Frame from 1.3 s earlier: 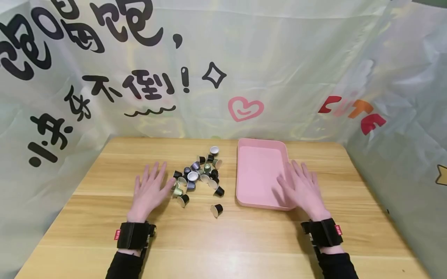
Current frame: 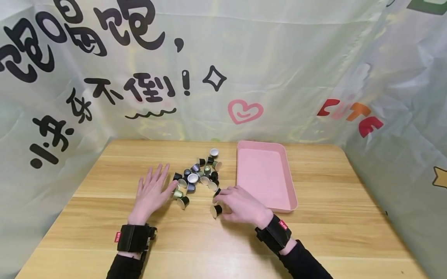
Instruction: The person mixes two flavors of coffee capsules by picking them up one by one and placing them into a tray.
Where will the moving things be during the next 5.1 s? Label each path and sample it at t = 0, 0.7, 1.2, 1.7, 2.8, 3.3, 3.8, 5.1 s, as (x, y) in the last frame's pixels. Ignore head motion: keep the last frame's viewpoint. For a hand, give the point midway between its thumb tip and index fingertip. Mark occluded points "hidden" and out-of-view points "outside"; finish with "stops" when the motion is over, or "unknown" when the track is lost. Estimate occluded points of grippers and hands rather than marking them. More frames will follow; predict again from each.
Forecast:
pink plastic tray: (265, 176) (265, 176) (265, 176) (265, 176) (266, 180) (266, 191) stops
black coffee capsule: (217, 211) (217, 214) (219, 213) (239, 190) (260, 165) (251, 170) (249, 171) (245, 177)
right hand: (220, 212) (219, 218) (220, 217) (239, 192) (260, 169) (257, 174) (251, 173) (277, 174)

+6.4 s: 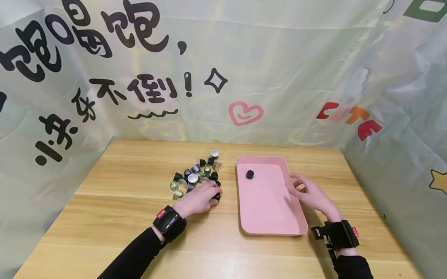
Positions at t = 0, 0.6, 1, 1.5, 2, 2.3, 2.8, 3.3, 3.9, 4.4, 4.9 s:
pink plastic tray: (270, 195) (267, 195) (260, 195) stops
black coffee capsule: (217, 197) (227, 188) (234, 184) (236, 182) (237, 187) stops
left hand: (224, 199) (235, 192) (242, 188) (244, 184) (241, 188) (244, 186) (240, 184) (223, 181) (212, 184) stops

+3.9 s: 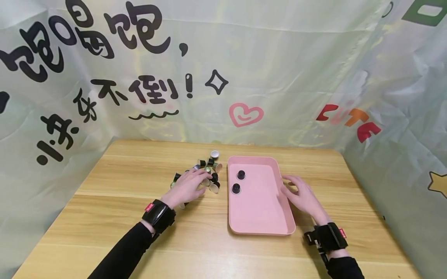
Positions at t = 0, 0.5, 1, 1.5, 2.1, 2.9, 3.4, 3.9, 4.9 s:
dark coffee capsule with silver lid: hidden hidden (206, 187) (207, 187) (214, 185) (229, 185) (239, 194) (237, 200) (235, 201)
left hand: (212, 185) (212, 187) (210, 187) (210, 187) (222, 186) (236, 186) (247, 195) (247, 200) (215, 183)
right hand: (286, 183) (286, 184) (286, 185) (286, 185) (286, 183) (277, 185) (277, 186) (276, 186) (272, 180)

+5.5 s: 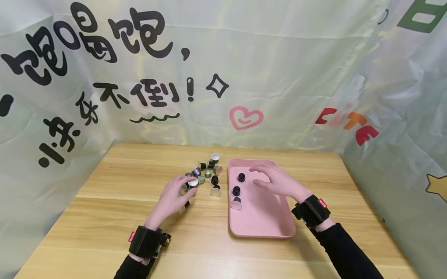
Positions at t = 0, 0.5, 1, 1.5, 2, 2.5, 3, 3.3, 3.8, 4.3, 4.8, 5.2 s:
black coffee capsule: (216, 191) (216, 191) (216, 191) (214, 191) (213, 193) (213, 193) (219, 182) (227, 175) (240, 168) (253, 167) (259, 169) (259, 173)
left hand: (199, 185) (198, 186) (194, 182) stops
right hand: (256, 177) (236, 182) (219, 189) (216, 191) (217, 193) (216, 193) (219, 185) (225, 178) (241, 170) (256, 167) (262, 170) (262, 174)

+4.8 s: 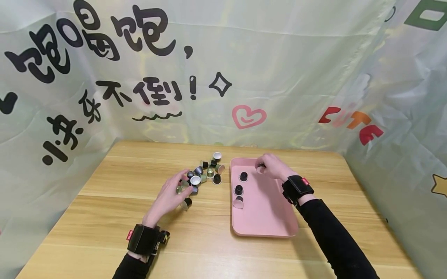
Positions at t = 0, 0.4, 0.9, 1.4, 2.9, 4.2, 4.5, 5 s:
left hand: (194, 180) (194, 181) (194, 181) (194, 182) (196, 194) (193, 206) stops
right hand: (264, 169) (265, 174) (265, 175) (264, 174) (279, 177) (285, 184) stops

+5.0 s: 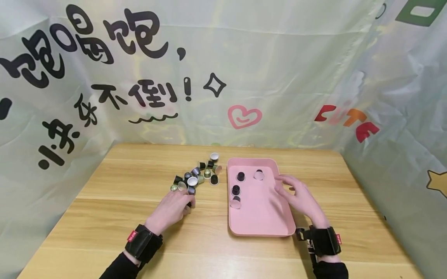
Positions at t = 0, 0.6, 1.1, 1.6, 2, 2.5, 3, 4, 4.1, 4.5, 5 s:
black coffee capsule: (189, 205) (199, 201) (216, 192) (234, 187) (242, 187) (244, 191) stops
left hand: (191, 208) (207, 205) (225, 195) (243, 190) (252, 188) (252, 190) (251, 190) (215, 185) (212, 183) (206, 181) (203, 180)
right hand: (280, 183) (280, 184) (280, 184) (280, 184) (280, 184) (280, 184) (280, 184) (278, 183) (278, 183) (268, 180) (260, 176)

